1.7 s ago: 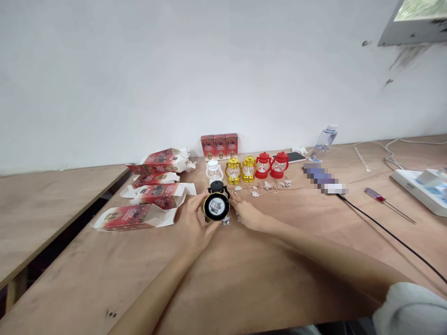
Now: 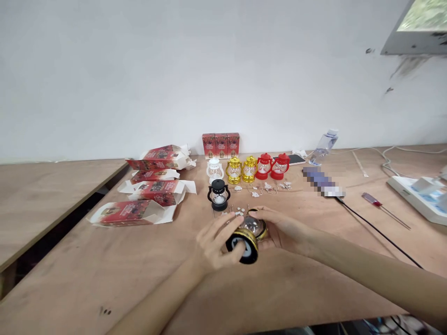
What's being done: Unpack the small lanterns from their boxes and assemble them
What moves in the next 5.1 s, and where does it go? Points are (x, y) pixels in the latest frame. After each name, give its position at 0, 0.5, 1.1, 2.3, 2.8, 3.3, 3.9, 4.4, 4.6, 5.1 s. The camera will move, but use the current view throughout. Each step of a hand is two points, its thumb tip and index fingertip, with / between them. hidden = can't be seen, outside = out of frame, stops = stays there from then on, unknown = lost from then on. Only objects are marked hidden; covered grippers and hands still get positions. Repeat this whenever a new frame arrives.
bronze mini lantern: (247, 237) (255, 176) (241, 187) stops
red Christmas lantern box: (233, 144) (233, 144) (233, 144) (234, 144) (251, 127) (250, 222) (243, 220) (242, 221) (241, 221) (244, 223)
left hand: (241, 245)/(242, 246) (233, 229)/(237, 225) (239, 236)/(243, 231) (238, 240)/(243, 242) (233, 232)/(239, 230) (240, 231)/(228, 207) (234, 223)/(223, 202) (231, 222)/(222, 202) (231, 222)/(222, 202) (236, 227)/(224, 206)
right hand: (249, 215)/(250, 215) (255, 174)/(262, 163) (243, 189)/(236, 176) (239, 147)/(237, 135) (249, 137)/(259, 121) (275, 221)/(266, 201) (271, 227)/(264, 202) (271, 230)/(264, 204) (271, 230)/(265, 205) (269, 236)/(264, 209)

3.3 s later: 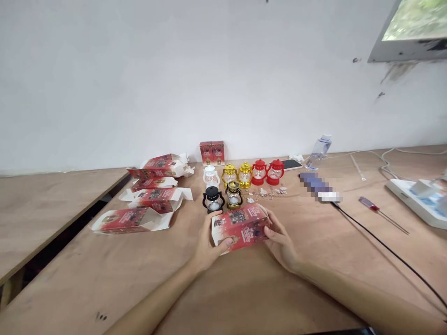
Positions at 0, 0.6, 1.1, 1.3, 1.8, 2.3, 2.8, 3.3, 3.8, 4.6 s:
red Christmas lantern box: (240, 228) (234, 227) (233, 227) (232, 227) (236, 230) (235, 230) (227, 227) (219, 213) (224, 217) (228, 220)
left hand: (231, 237)/(221, 213) (224, 230)/(216, 209) (222, 229)/(215, 209) (221, 229)/(215, 209) (226, 234)/(217, 212) (222, 233)/(218, 216) (209, 219)/(213, 217) (205, 212)/(211, 212) (209, 214)/(211, 212) (214, 216)/(216, 215)
right hand: (265, 227)/(257, 207) (261, 233)/(255, 209) (262, 236)/(255, 211) (261, 236)/(255, 211) (260, 242)/(255, 215) (267, 239)/(264, 217) (275, 231)/(266, 224) (266, 221)/(263, 214) (265, 221)/(261, 216) (265, 230)/(261, 238)

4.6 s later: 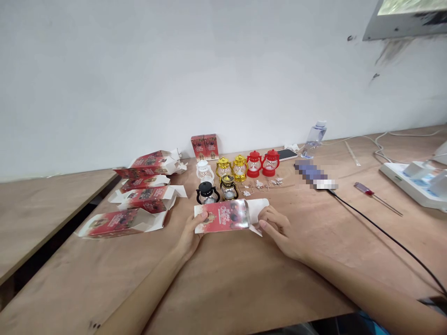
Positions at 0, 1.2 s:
right hand: (262, 224)/(258, 232) (270, 203)/(268, 202)

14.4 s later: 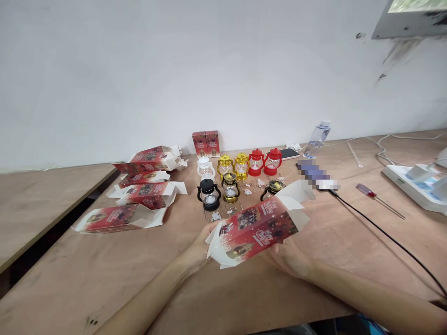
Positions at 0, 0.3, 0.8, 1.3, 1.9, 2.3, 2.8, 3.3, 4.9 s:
red Christmas lantern box: (255, 230) (263, 231) (251, 255) (243, 237) (240, 248) (243, 253) (114, 172) hidden (131, 178)
bronze mini lantern: (274, 189) (274, 189) (274, 189) (274, 189) (274, 189) (274, 189) (274, 189) (274, 189) (247, 219)
right hand: (273, 252)/(255, 236) (276, 223)/(264, 221) (263, 245)/(244, 234) (273, 226)/(237, 228) (256, 264)/(240, 238) (246, 259)/(242, 251) (268, 226)/(263, 223) (289, 193)/(290, 174) (267, 207)/(270, 222)

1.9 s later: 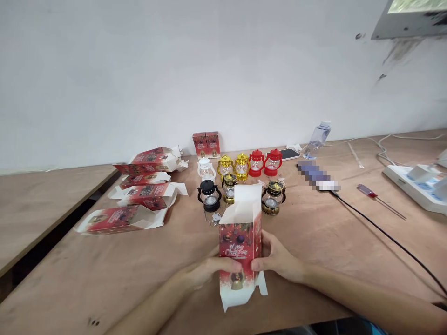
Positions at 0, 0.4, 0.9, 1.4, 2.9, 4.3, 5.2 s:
red Christmas lantern box: (240, 249) (244, 254) (116, 173) hidden (133, 179) stops
bronze mini lantern: (273, 197) (273, 197) (273, 197) (273, 197) (245, 221) stops
left hand: (243, 268)/(255, 250) (244, 262)/(240, 251) (135, 172)/(135, 171) unknown
right hand: (257, 266)/(241, 239) (247, 260)/(243, 252) (269, 228)/(263, 224) (289, 194)/(291, 176) (268, 208)/(270, 223) (267, 207)/(267, 218) (262, 207)/(266, 220)

